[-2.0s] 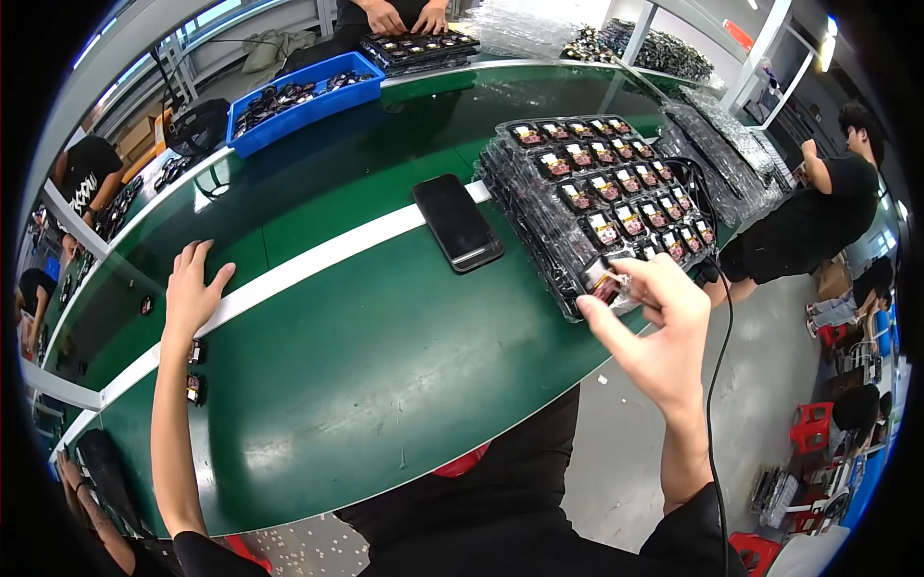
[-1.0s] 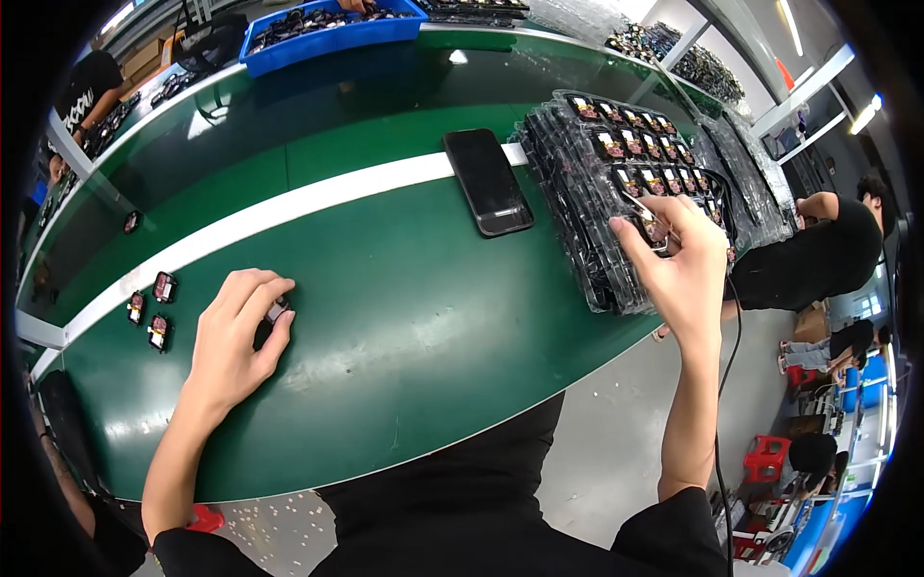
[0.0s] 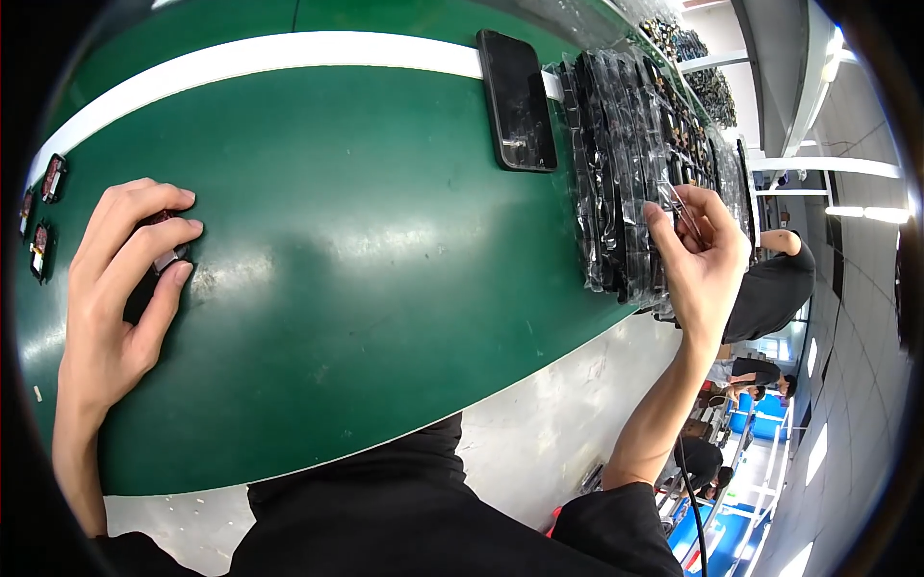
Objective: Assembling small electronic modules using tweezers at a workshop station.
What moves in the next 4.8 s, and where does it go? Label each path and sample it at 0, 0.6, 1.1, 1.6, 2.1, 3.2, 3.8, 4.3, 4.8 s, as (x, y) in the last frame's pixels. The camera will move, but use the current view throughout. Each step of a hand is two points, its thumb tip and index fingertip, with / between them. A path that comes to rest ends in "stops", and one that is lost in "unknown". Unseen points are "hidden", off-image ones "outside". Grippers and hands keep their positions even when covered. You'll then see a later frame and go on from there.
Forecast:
metal tweezers: (686, 213) (676, 210) (682, 215) hidden hidden hidden (683, 240) (678, 341) (598, 332)
left hand: (167, 267)/(178, 234) (158, 270)/(173, 236) (158, 268)/(175, 234) (158, 266)/(173, 234) (158, 266)/(176, 232) (156, 265)/(175, 232) (170, 269)/(184, 220) (595, 336)/(682, 292) (612, 257)/(696, 279)
right hand: (652, 208)/(672, 200) (643, 215)/(668, 196) (633, 217)/(670, 195) (623, 222)/(673, 189) (619, 220)/(675, 184) (618, 222)/(676, 175) (618, 232)/(691, 194) (664, 334)/(657, 319) (596, 333)/(611, 313)

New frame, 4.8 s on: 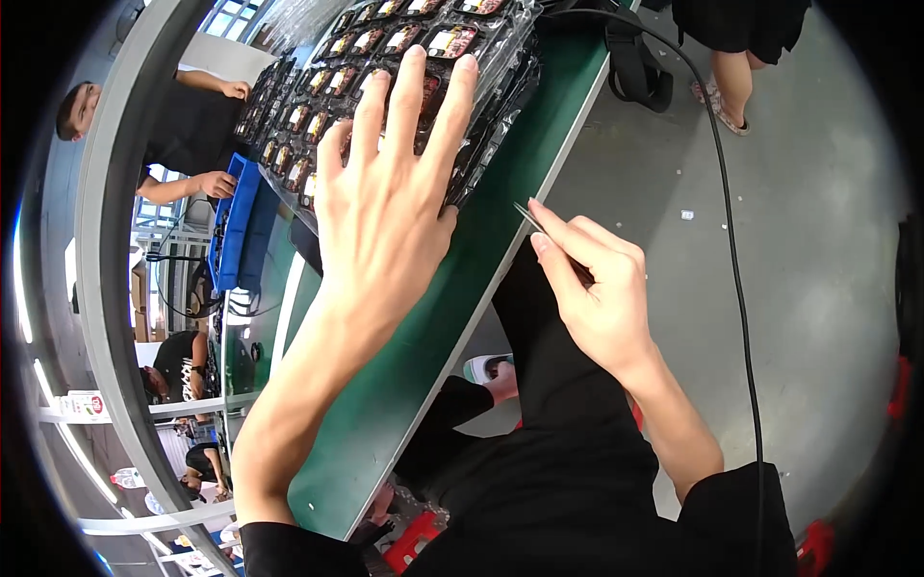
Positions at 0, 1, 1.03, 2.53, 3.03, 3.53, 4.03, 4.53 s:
metal tweezers: (549, 237) (489, 216) (489, 216) (496, 219) (488, 218) (489, 217) (491, 218) (473, 227)
left hand: (433, 199)/(473, 63) (416, 192)/(472, 61) (417, 192)/(474, 60) (408, 210)/(456, 75) (396, 213)/(418, 67) (376, 210)/(405, 74) (400, 218)/(386, 78) (395, 228)/(366, 82)
right hand: (544, 243)/(538, 202) (490, 219)/(498, 223) (489, 219)/(497, 222) (483, 214)/(482, 196) (474, 209)/(475, 189) (476, 211)/(480, 199) (473, 213)/(476, 200) (457, 221)/(455, 210)

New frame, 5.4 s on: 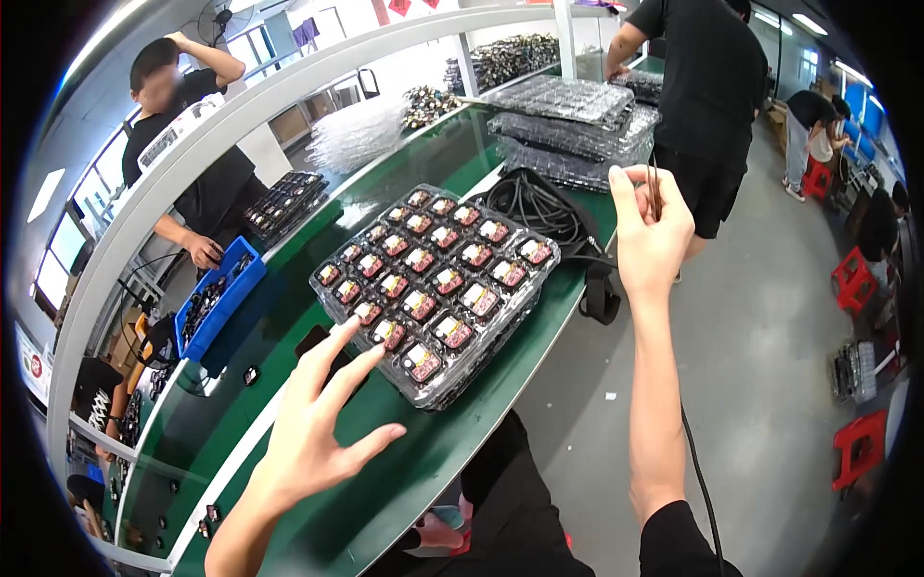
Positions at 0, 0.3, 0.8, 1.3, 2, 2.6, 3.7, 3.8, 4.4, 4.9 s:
metal tweezers: (653, 190) hidden hidden hidden hidden hidden (333, 464) (332, 466) (339, 484) (339, 483)
clear plastic tray: (560, 98) (559, 95) (562, 99) (495, 105) (405, 182) (454, 274) (417, 280) stops
small black module with red circuit board: (251, 375) (251, 375) (251, 375) (251, 375) (257, 386) (262, 395) (290, 498) (291, 500) (292, 495) (285, 492)
left hand: (393, 436)/(379, 352) (321, 526)/(310, 493) (278, 549)/(264, 530) (266, 428)/(250, 404) (296, 356)/(287, 336) (273, 406)/(273, 386) (330, 517)/(310, 475) stops
right hand: (614, 174)/(621, 183) (571, 104)/(584, 95) (579, 109)/(592, 101) (567, 71)/(571, 67) (502, 213)/(501, 202) (579, 266)/(567, 252) (338, 471)/(331, 466) (338, 472)/(330, 468) (338, 484)/(334, 482) (341, 486)/(331, 480)

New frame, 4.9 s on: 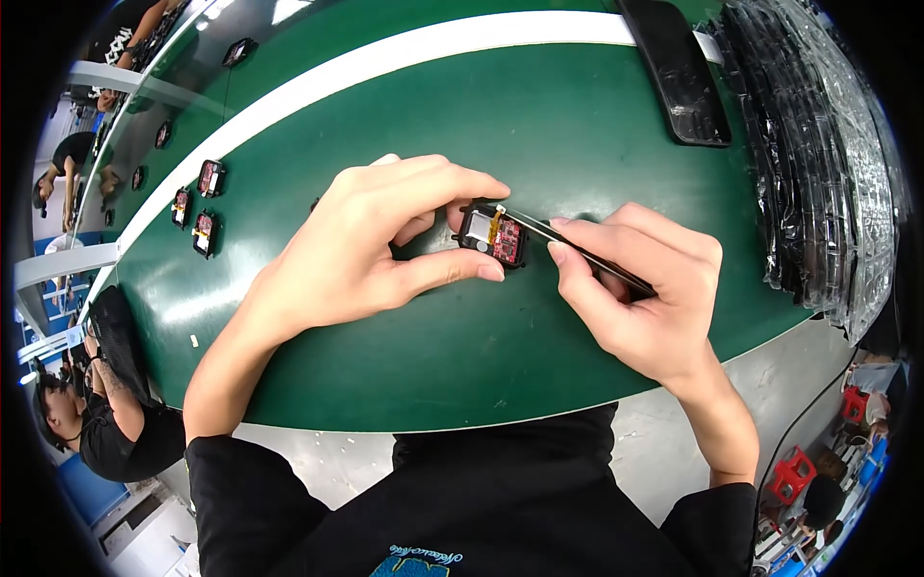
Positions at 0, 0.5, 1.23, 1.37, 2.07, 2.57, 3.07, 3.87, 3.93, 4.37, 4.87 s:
metal tweezers: (575, 251) (543, 237) (570, 258) (569, 258) (555, 272) (567, 269) (568, 248) (838, 213) (849, 212) hidden (664, 287)
small black module with red circuit board: (492, 234) (492, 236) (486, 251) (487, 252) (485, 255) (491, 254) (487, 253) (799, 215) (864, 172) (869, 165) (879, 171)
small black module with red circuit board: hidden hidden hidden hidden hidden (312, 6) (312, 6) (312, 6) (321, 11) (406, 65) (570, 220)
left hand: (482, 281)/(499, 198) (477, 282)/(493, 203) (465, 303)/(494, 222) (467, 301)/(494, 221) (471, 302)/(488, 232) (479, 302)/(496, 231) (479, 296)/(497, 227) (388, 101)/(397, 41) (371, 55)/(371, 4) outside (545, 271)/(585, 149)
right hand: (568, 255)/(564, 236) (557, 251)/(549, 225) (562, 253)/(555, 240) (562, 255)/(555, 242) (558, 269)/(550, 253) (562, 271)/(557, 253) (559, 271)/(561, 238) (794, 266)/(841, 210) (862, 215)/(883, 178) (888, 191)/(883, 182) (667, 308)/(659, 263)

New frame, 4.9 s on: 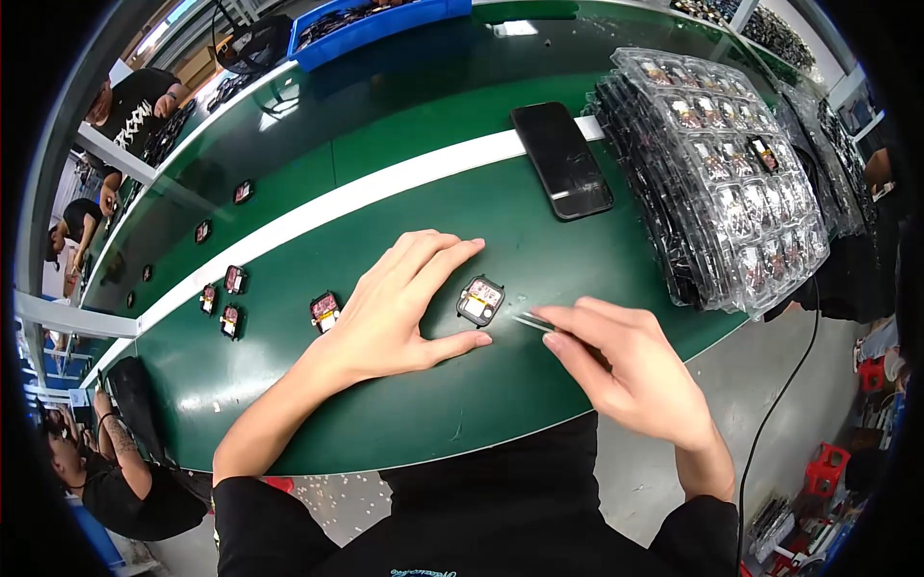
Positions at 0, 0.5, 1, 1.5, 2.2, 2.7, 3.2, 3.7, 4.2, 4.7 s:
metal tweezers: (552, 330) (537, 313) (532, 315) (508, 310) (531, 325) (531, 328) (532, 330) (536, 302) (544, 331) (797, 143)
small black module with red circuit board: (481, 300) (483, 314) (482, 314) (478, 312) (472, 325) (472, 327) (471, 327) (471, 324) (509, 330) (778, 136)
left hand: (476, 340)/(485, 249) (471, 345)/(485, 290) (467, 345)/(481, 291) (464, 347)/(476, 292) (456, 358)/(474, 301) (458, 358)/(473, 310) (458, 357)/(472, 310) (459, 360)/(483, 295) (386, 221)/(397, 172) (357, 164)/(365, 147)
right hand: (557, 344)/(544, 314) (532, 314)/(524, 301) (528, 318)/(523, 306) (520, 321)/(515, 301) (522, 325)/(514, 314) (523, 326)/(516, 317) (522, 329)/(519, 319) (529, 314)/(530, 295) (511, 351)/(525, 301) (772, 146)/(784, 159)

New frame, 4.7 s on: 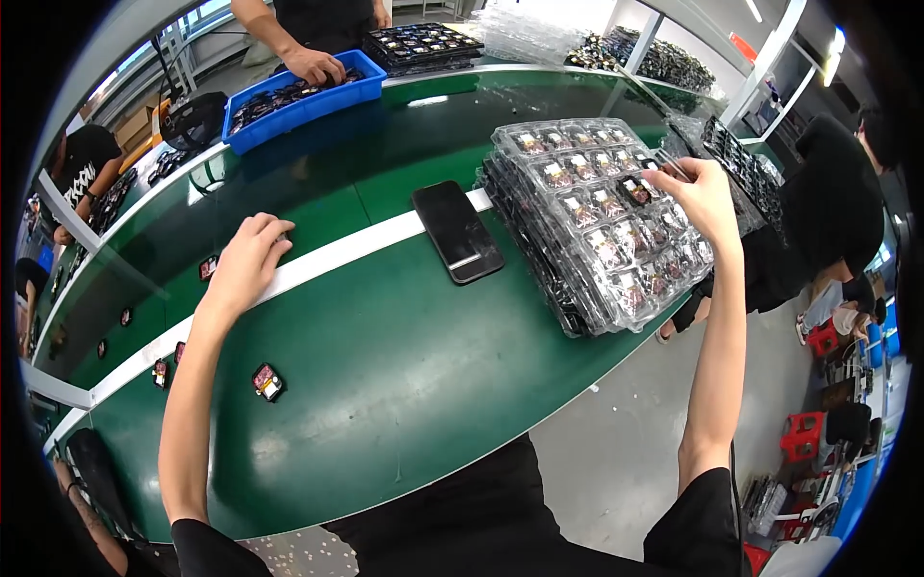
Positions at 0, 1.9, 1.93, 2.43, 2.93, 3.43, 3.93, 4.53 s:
metal tweezers: (673, 167) (410, 387) (409, 387) (400, 385) (420, 395) (422, 397) (423, 397) (398, 395)
left hand: (284, 248)/(290, 232) (378, 424)/(370, 371) (378, 423)/(370, 372) (374, 423)/(369, 372) (366, 439)/(369, 384) (367, 440)/(369, 385) (369, 439)/(367, 391) (357, 433)/(373, 374)
right hand: (646, 177)/(663, 184) (419, 392)/(407, 378) (419, 392)/(406, 377) (416, 388)/(398, 376) (419, 397)/(406, 389) (421, 397)/(408, 389) (420, 397)/(407, 389) (392, 419)/(384, 385)

